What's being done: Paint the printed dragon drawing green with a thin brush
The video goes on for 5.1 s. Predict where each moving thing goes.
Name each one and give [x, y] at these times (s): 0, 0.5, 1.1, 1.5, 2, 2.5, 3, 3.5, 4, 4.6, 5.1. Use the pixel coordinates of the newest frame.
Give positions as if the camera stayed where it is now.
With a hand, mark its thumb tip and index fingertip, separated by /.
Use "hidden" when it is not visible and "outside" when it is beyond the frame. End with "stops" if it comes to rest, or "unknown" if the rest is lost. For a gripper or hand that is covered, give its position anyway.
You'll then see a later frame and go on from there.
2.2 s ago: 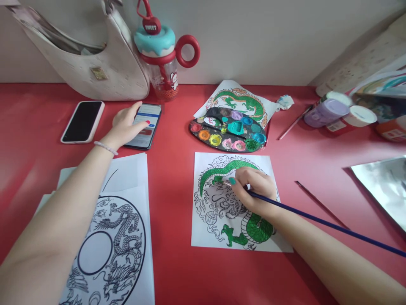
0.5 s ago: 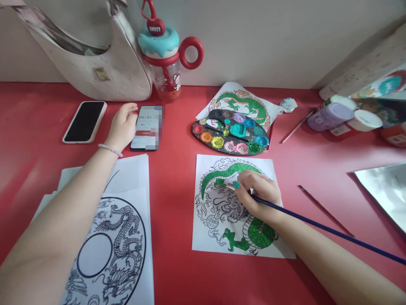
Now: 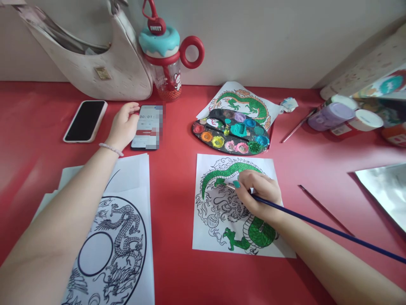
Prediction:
left hand: [136, 116]/[139, 104] [136, 116]/[139, 104] [137, 117]/[140, 104] [137, 118]/[140, 104] [137, 119]/[139, 104] [139, 117]/[149, 115] [139, 116]/[149, 113] [137, 114]/[148, 113] [138, 115]/[143, 104] [127, 106]/[145, 113] [124, 107]/[138, 105]

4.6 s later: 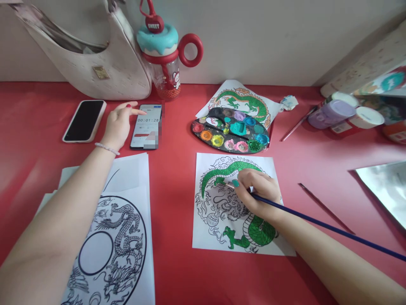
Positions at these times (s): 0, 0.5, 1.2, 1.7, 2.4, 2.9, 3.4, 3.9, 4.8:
left hand: [126, 106]/[144, 112] [122, 107]/[137, 105] [131, 111]/[137, 103] [132, 112]/[136, 102] [132, 112]/[137, 103] [133, 112]/[137, 103] [133, 113]/[137, 103] [133, 114]/[138, 103] [136, 116]/[139, 104]

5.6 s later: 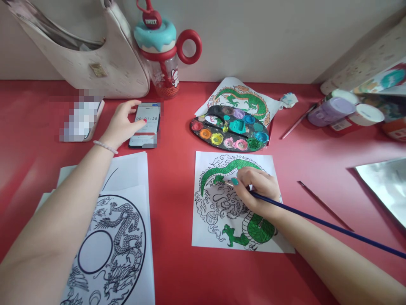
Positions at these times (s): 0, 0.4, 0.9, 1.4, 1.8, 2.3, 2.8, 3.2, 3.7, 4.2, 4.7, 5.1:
left hand: [144, 122]/[139, 102] [135, 115]/[135, 101] [136, 115]/[135, 101] [136, 115]/[135, 101] [137, 116]/[136, 101] [137, 115]/[136, 101] [137, 117]/[137, 101] [137, 117]/[136, 101] [137, 115]/[136, 101] [137, 115]/[135, 101] [137, 116]/[136, 101] [133, 108]/[136, 94]

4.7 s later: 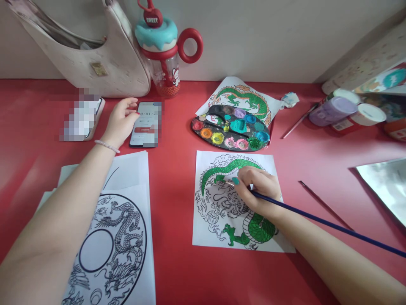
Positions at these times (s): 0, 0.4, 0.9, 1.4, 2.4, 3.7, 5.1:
long blue paintbrush: [317, 219] [317, 219] [316, 219] [317, 219] [315, 213] [314, 213] [310, 211]
left hand: [138, 115]/[136, 100] [134, 107]/[137, 93] unknown

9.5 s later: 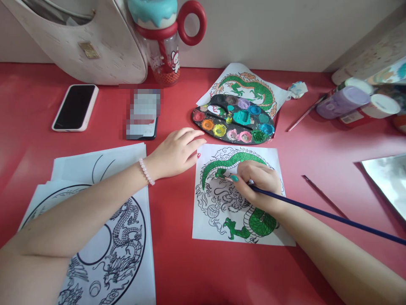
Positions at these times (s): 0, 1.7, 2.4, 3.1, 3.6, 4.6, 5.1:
long blue paintbrush: [317, 211] [312, 185] [298, 182] [297, 184] stops
right hand: [233, 174]/[250, 187] [287, 146]/[274, 144] [271, 149]/[262, 146] [267, 151]/[259, 146] [266, 152]/[258, 147] [264, 153]/[256, 149] [264, 153]/[254, 148]

